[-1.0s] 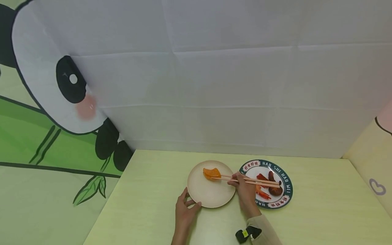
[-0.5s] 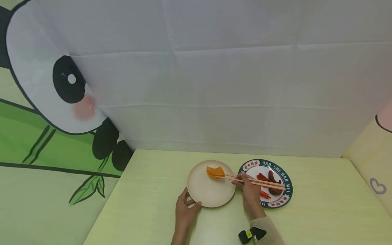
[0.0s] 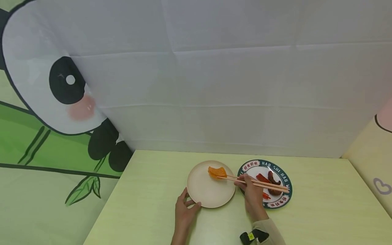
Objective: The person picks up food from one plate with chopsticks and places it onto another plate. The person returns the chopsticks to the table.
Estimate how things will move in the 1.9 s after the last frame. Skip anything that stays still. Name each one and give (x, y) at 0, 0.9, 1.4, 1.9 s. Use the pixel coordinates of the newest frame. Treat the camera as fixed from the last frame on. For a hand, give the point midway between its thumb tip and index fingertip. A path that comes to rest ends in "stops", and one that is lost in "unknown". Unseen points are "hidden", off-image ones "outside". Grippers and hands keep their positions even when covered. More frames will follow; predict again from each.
orange chicken wing: (217, 172) (223, 172) (225, 171) (230, 172)
pair of wooden chopsticks: (255, 183) (261, 185) (264, 186) (270, 187)
right hand: (237, 173) (244, 173) (247, 173) (253, 174)

